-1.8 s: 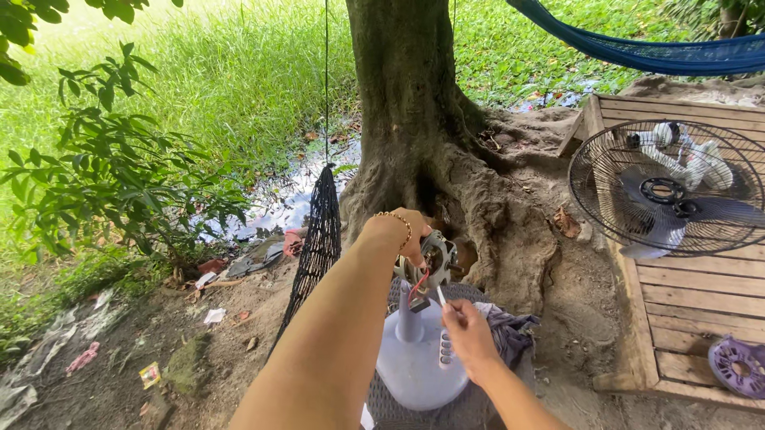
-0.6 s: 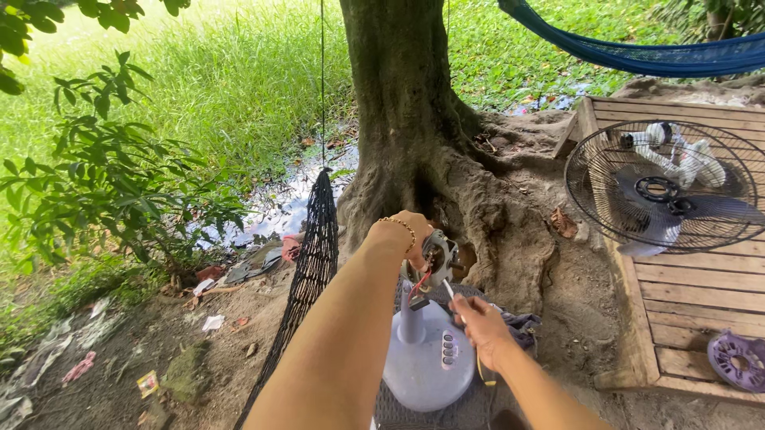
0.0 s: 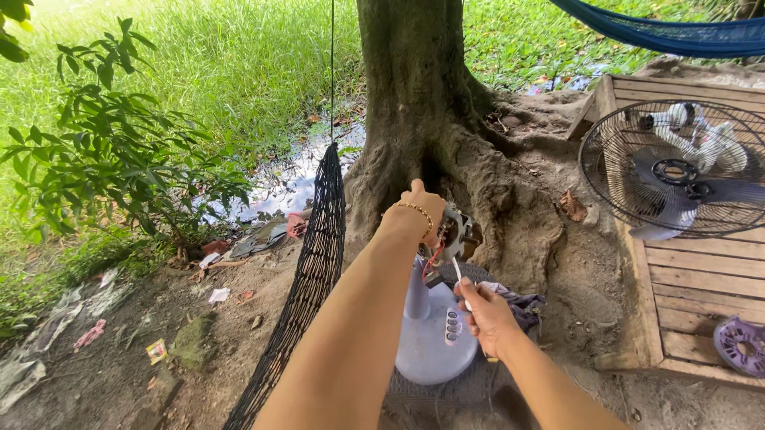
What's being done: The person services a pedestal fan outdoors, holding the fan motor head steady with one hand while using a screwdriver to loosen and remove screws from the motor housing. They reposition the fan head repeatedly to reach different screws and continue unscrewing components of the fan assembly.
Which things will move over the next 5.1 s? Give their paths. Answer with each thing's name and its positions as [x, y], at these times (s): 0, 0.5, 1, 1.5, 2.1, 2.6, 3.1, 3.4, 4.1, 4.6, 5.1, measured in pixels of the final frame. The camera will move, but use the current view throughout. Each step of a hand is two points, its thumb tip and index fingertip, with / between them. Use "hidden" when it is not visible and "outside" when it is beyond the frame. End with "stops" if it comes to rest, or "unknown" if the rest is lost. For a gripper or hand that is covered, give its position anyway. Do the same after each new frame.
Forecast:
lavender pedestal fan with exposed motor: [418, 284] [421, 289] [423, 299] [431, 302] [421, 296] stops
small silver wrench: [461, 282] [462, 280] [467, 290] [468, 292] [474, 278] [467, 291] [463, 263] [466, 272] [452, 283] [444, 283] [453, 279]
left hand: [430, 248]/[436, 218] [467, 253]/[441, 208] [472, 262]/[442, 194] [469, 260]/[446, 193] [457, 264]/[454, 196] [455, 262]/[457, 191] [462, 243]/[461, 195] [465, 240]/[463, 195] [452, 229]/[454, 198] [443, 225]/[454, 202] [453, 224]/[464, 197]
right hand: [461, 272]/[456, 287] [460, 277]/[455, 280] [462, 290]/[463, 283] [468, 286]/[460, 286] [471, 282]/[472, 282] [461, 302]/[461, 282] [457, 265]/[452, 259] [465, 272]/[461, 254] [455, 276]/[443, 274] [450, 274]/[429, 277] [450, 276]/[436, 271]

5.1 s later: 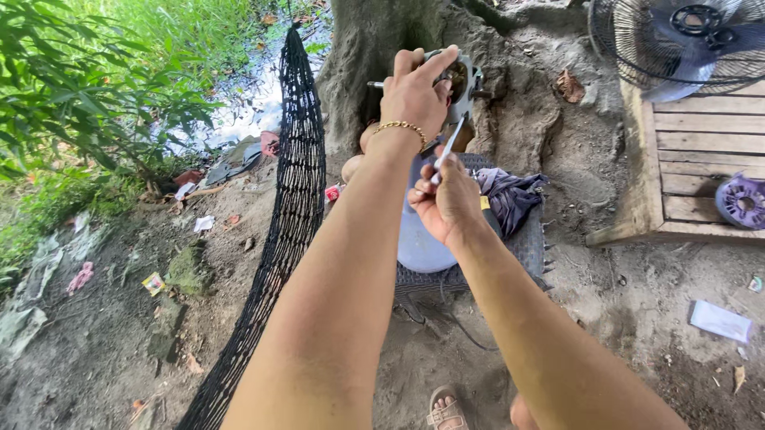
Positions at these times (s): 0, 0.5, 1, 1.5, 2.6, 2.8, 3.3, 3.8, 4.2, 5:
small silver wrench: [448, 148] [451, 151] [456, 141] [459, 147] [475, 139] [466, 140] [471, 141] [478, 134] [471, 140] [470, 137]
left hand: [445, 79]/[458, 39] [443, 78]/[452, 41] [428, 105]/[441, 55] [423, 125]/[448, 50] [448, 117]/[450, 49] [455, 113]/[449, 48] [453, 131]/[450, 49] [453, 135]/[446, 51] [456, 131]/[449, 50] [454, 129]/[444, 56]
right hand: [445, 145]/[428, 143] [456, 152]/[433, 153] [453, 140]/[453, 123] [467, 142]/[454, 128] [472, 130]/[467, 123] [462, 130]/[459, 126] [471, 139]/[465, 139] [477, 134]/[476, 126] [474, 134]/[466, 133] [471, 130]/[457, 151]

